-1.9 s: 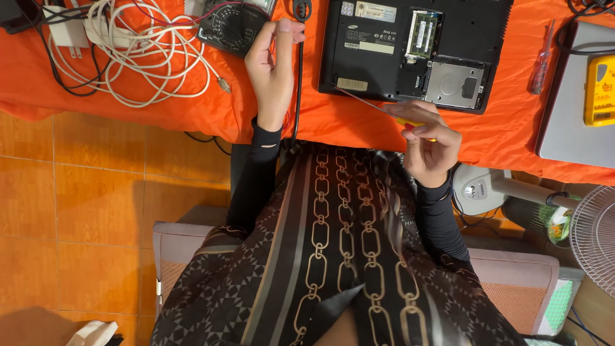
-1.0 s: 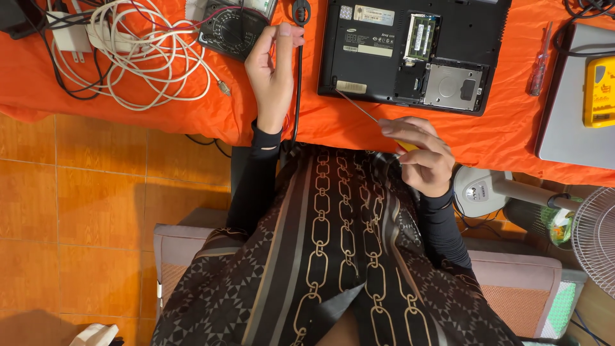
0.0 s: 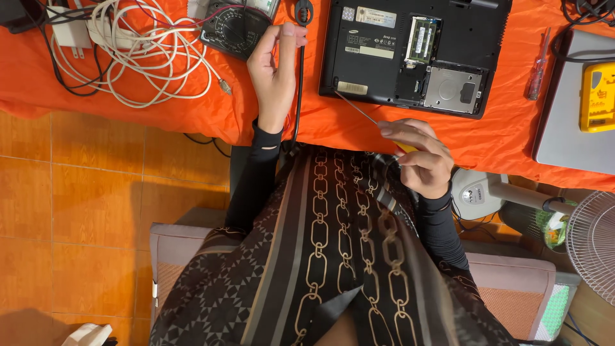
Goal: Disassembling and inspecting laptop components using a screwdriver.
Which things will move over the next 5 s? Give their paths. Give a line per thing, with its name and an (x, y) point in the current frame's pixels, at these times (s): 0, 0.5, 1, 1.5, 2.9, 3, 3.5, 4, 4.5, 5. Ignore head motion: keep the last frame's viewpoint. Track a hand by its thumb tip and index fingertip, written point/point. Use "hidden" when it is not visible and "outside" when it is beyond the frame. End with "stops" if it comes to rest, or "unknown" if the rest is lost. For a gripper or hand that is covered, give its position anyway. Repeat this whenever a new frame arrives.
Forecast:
yellow and red handled screwdriver: (385, 130) (381, 125) (382, 121) (392, 117) (394, 107) (395, 108) (385, 114) stops
left hand: (289, 31)/(302, 33) (289, 33)/(302, 35) (290, 31)/(303, 34) (299, 28)/(310, 32) (333, 57)/(334, 39) stops
right hand: (397, 143)/(405, 152) (398, 135)/(402, 144) (407, 131)/(405, 136) (399, 126)/(408, 129) (407, 117)/(429, 108) (407, 117)/(429, 109) (394, 115)/(405, 119) (400, 114)/(407, 124) (402, 115)/(405, 124) (392, 114)/(402, 117)

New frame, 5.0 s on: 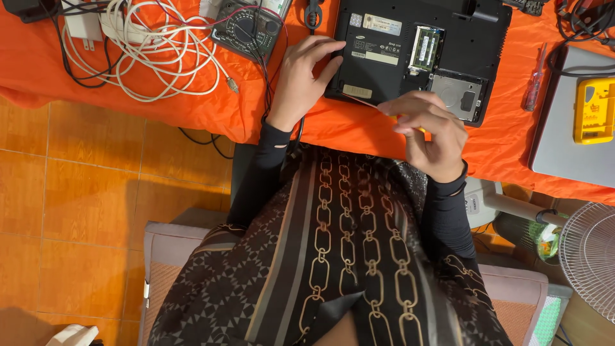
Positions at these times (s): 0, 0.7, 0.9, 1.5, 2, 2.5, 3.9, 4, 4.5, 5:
left hand: (339, 61)/(342, 43) (338, 59)/(341, 42) (338, 61)/(341, 43) (340, 61)/(341, 44) (338, 62)/(341, 46) (336, 89)/(342, 55) (330, 79)/(341, 56) stops
right hand: (395, 115)/(406, 118) (387, 114)/(410, 105) (389, 119)/(413, 112) (381, 118)/(400, 109) (402, 119)/(428, 113) (406, 123)/(425, 117) (401, 124)/(420, 119) (401, 125)/(420, 119) (388, 126)/(408, 125) (392, 127)/(407, 127)

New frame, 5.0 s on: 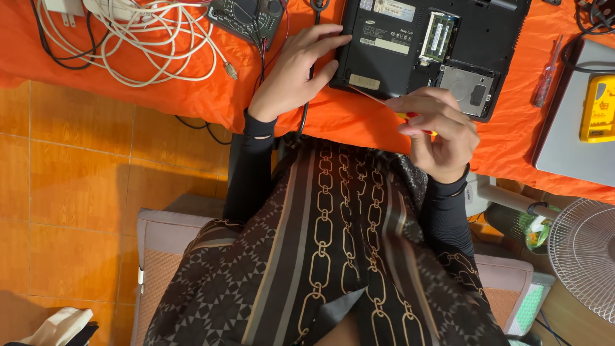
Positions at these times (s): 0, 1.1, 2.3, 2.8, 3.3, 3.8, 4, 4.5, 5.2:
yellow and red handled screwdriver: (396, 112) (402, 114) (398, 116) (398, 116) (402, 114) (400, 116) (398, 116) (411, 115) (402, 97)
right hand: (400, 119)/(416, 120) (412, 123)/(419, 133) (406, 120)/(417, 127) (406, 122)/(416, 129) (409, 122)/(422, 126) (414, 116)/(416, 130) (414, 119)/(414, 130) (417, 137)/(432, 136) (411, 101)/(410, 96)

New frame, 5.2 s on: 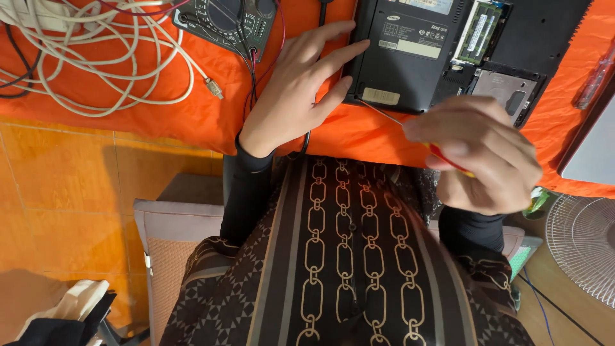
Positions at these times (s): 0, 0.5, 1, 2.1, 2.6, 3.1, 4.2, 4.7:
yellow and red handled screwdriver: (421, 139) (409, 137) (416, 148) (431, 133) (431, 157) (421, 161) (402, 157) (406, 152)
left hand: (346, 79)/(363, 43) (358, 84)/(369, 41) (359, 85)/(373, 42) (360, 69)/(373, 36) (359, 73)/(367, 39) (362, 77)/(373, 51) (360, 76)/(371, 55) (359, 78)/(370, 60)
right hand: (431, 141)/(431, 143) (407, 142)/(413, 124) (411, 148)/(419, 131) (421, 150)/(424, 136) (419, 156)/(429, 138) (413, 163)/(423, 145) (394, 154)/(404, 145) (400, 143)/(409, 136)

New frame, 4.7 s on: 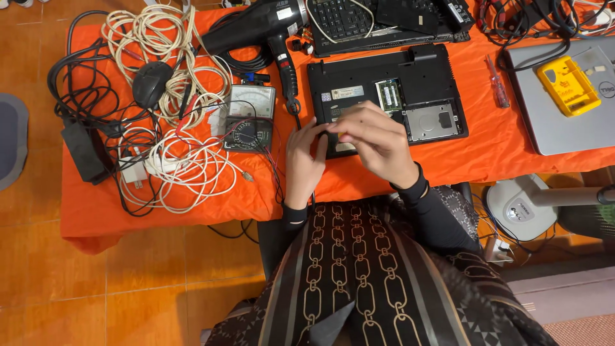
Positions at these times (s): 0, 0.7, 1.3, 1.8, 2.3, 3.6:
yellow and red handled screwdriver: (340, 138) (352, 133) (346, 130) (347, 126) (345, 128) (350, 133)
left hand: (325, 137)/(325, 126) (324, 135)/(325, 123) (319, 134)/(321, 122) (316, 146)/(318, 120) (311, 140)/(308, 118) (348, 159)/(318, 124)
right hand: (338, 138)/(331, 127) (351, 134)/(345, 120) (346, 132)/(339, 120) (349, 128)/(343, 113) (347, 125)/(341, 110) (350, 132)/(346, 116)

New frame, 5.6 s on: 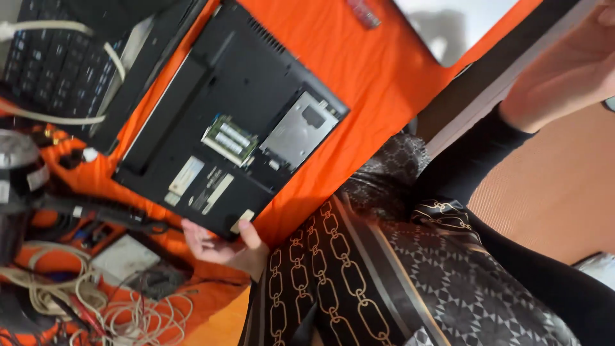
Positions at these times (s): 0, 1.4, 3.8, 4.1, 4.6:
yellow and red handled screwdriver: hidden outside (351, 118) (307, 156) (246, 148)
left hand: (243, 220)/(186, 228) (246, 226)/(195, 228) (197, 246)/(183, 244) (302, 218)/(275, 203) (318, 202)/(293, 178)
right hand: outside/(604, 36) outside (416, 158)/(399, 143) (359, 182)/(338, 167) (272, 158)/(267, 144)

